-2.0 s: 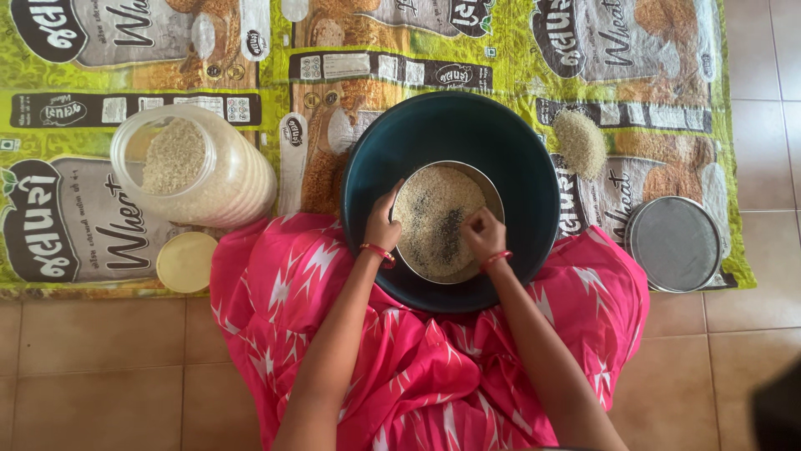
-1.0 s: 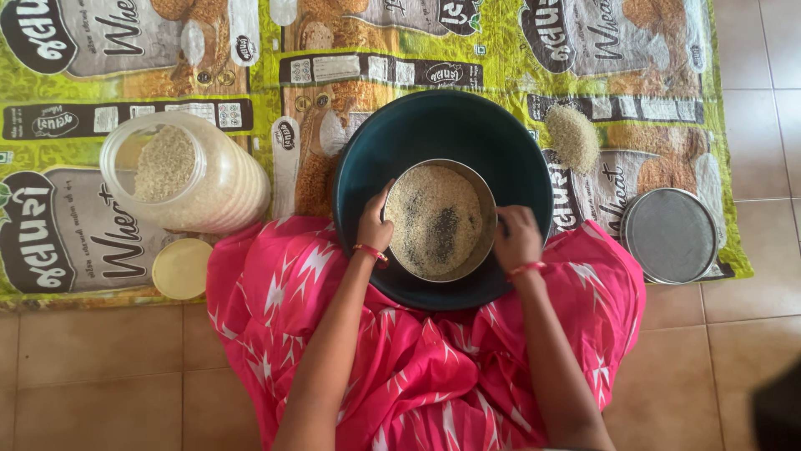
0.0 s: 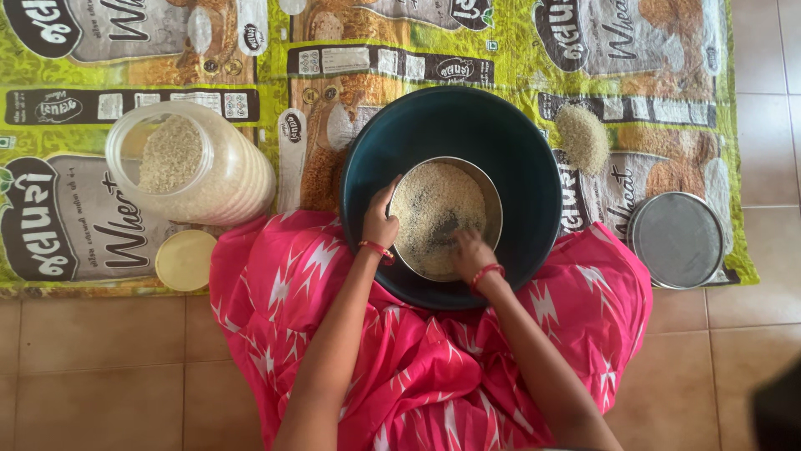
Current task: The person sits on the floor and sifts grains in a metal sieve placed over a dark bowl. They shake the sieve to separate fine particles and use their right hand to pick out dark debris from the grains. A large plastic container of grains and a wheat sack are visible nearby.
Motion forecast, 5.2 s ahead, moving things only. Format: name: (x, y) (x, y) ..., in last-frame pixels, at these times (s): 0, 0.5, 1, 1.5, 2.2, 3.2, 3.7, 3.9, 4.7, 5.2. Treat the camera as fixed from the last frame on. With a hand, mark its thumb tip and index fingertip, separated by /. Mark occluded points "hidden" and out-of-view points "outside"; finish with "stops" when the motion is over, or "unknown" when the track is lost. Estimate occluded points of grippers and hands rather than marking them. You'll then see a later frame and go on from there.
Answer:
left hand: (388, 217)/(397, 177) (389, 217)/(398, 176) (390, 218)/(400, 177) (393, 220)/(404, 180) (390, 220)/(401, 180) (390, 220)/(400, 180) (391, 220)/(401, 180) (390, 220)/(401, 180) (390, 218)/(401, 178) (400, 202)/(399, 178)
right hand: (452, 248)/(451, 235) (450, 231)/(445, 228) (447, 233)/(444, 229) (443, 231)/(448, 227) (473, 256)/(467, 252) (441, 224)/(434, 220) (435, 234)/(437, 230) (438, 230)/(439, 228) (421, 261)/(408, 255) (454, 204)/(460, 181)

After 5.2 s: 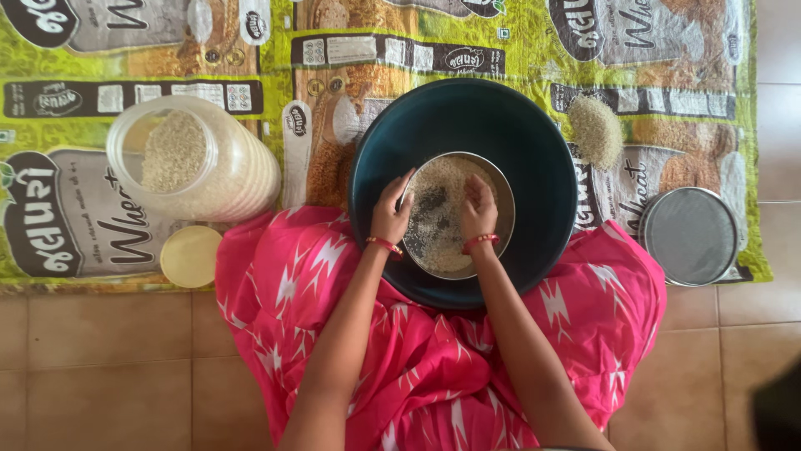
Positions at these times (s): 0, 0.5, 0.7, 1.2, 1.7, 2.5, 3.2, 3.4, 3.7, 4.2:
right hand: (466, 197)/(473, 173) (443, 197)/(440, 173) (459, 190)/(464, 166) (449, 234)/(432, 219) (450, 224)/(434, 198) (470, 235)/(460, 220) (446, 259)/(451, 242) (419, 261)/(428, 243) (429, 212)/(426, 195) (494, 219)/(517, 194)

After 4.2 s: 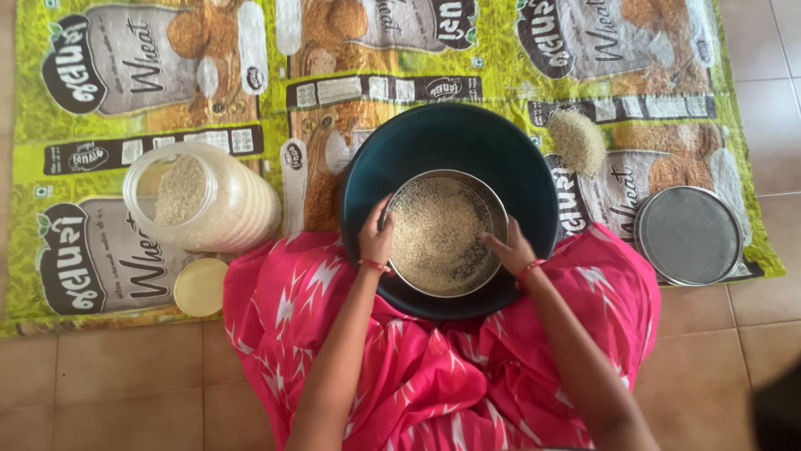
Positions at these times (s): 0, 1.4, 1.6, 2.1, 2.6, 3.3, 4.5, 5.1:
round metal sieve with grains: (444, 233) (480, 215) (425, 215) (417, 217) (412, 219) (475, 219) (437, 234) (444, 241)
left hand: (392, 212)/(387, 197) (389, 211)/(395, 194) (349, 196)/(373, 183) (342, 200)/(364, 184) (341, 198)/(362, 181) (385, 217)/(400, 203) (388, 229)/(378, 211) (391, 240)/(386, 210)
right hand: (486, 233)/(507, 208) (560, 195)/(528, 180) (522, 210)/(495, 195) (519, 208)/(486, 195) (508, 213)/(480, 200) (550, 200)/(518, 188) (488, 234)/(487, 200) (491, 225)/(490, 207)

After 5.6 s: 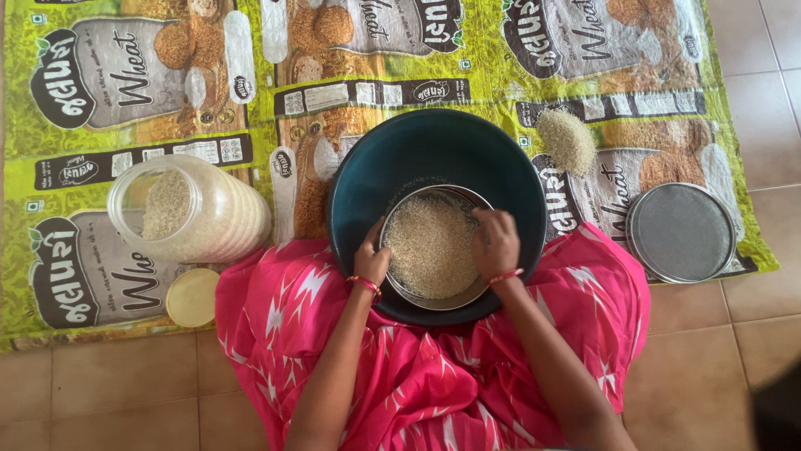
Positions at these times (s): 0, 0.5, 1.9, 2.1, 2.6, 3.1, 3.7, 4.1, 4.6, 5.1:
left hand: (385, 248)/(381, 216) (386, 249)/(381, 215) (387, 253)/(380, 218) (387, 252)/(382, 217) (389, 248)/(385, 212) (393, 247)/(387, 212) (390, 247)/(387, 212) (390, 245)/(387, 211) (390, 246)/(386, 211) (397, 234)/(388, 211)
right hand: (480, 230)/(478, 210) (433, 253)/(418, 232) (455, 255)/(440, 244) (474, 268)/(471, 259) (481, 239)/(479, 223) (434, 259)/(414, 234) (450, 258)/(442, 237) (463, 261)/(467, 238) (448, 255)/(468, 232) (416, 249)/(398, 229)

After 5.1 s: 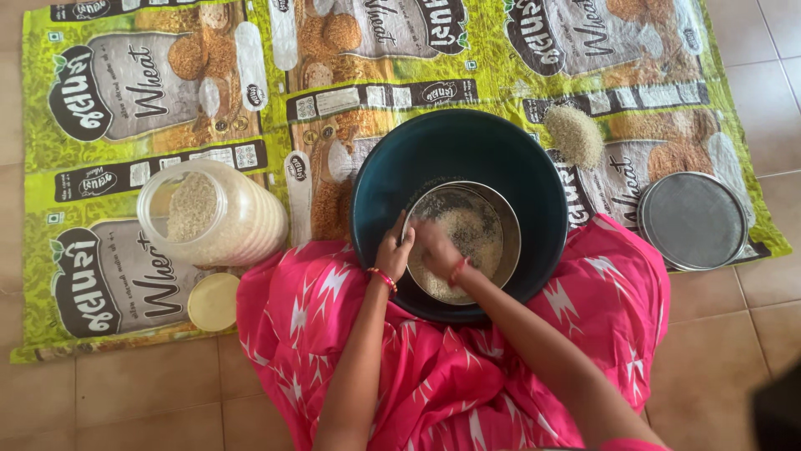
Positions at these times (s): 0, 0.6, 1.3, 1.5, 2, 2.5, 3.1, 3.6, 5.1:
right hand: (431, 246)/(412, 227) (474, 243)/(487, 225) (432, 250)/(429, 246) (457, 244)/(443, 238) (432, 256)/(414, 244) (469, 301)/(447, 291) (493, 279)/(475, 273) (487, 220)/(489, 204) (476, 299)/(454, 291)

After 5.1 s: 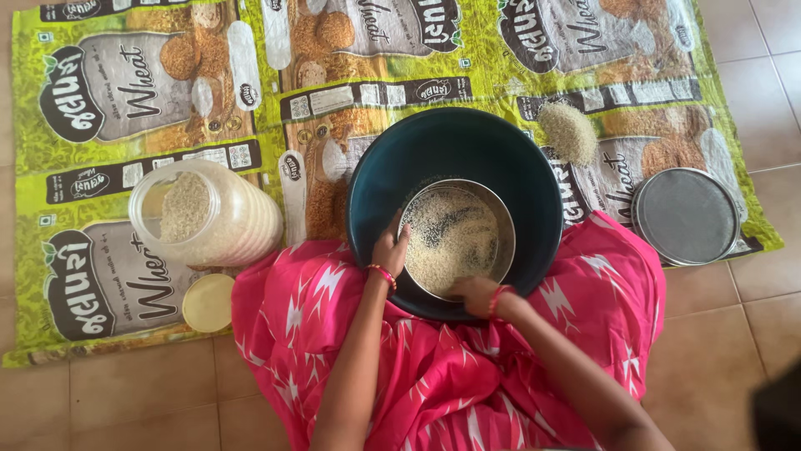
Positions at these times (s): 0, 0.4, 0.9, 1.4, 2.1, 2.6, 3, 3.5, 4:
left hand: (408, 223)/(400, 207) (406, 223)/(397, 207) (405, 224)/(396, 206) (405, 223)/(397, 205) (403, 223)/(395, 206) (404, 222)/(394, 207) (407, 224)/(397, 210) (405, 223)/(394, 208) (372, 226)/(373, 211)
right hand: (468, 294)/(446, 286) (479, 234)/(467, 217) (451, 252)/(440, 238) (445, 253)/(429, 238) (422, 240)/(418, 229) (475, 225)/(469, 198) (463, 279)/(467, 277) (503, 227)/(516, 201) (500, 249)/(495, 212)

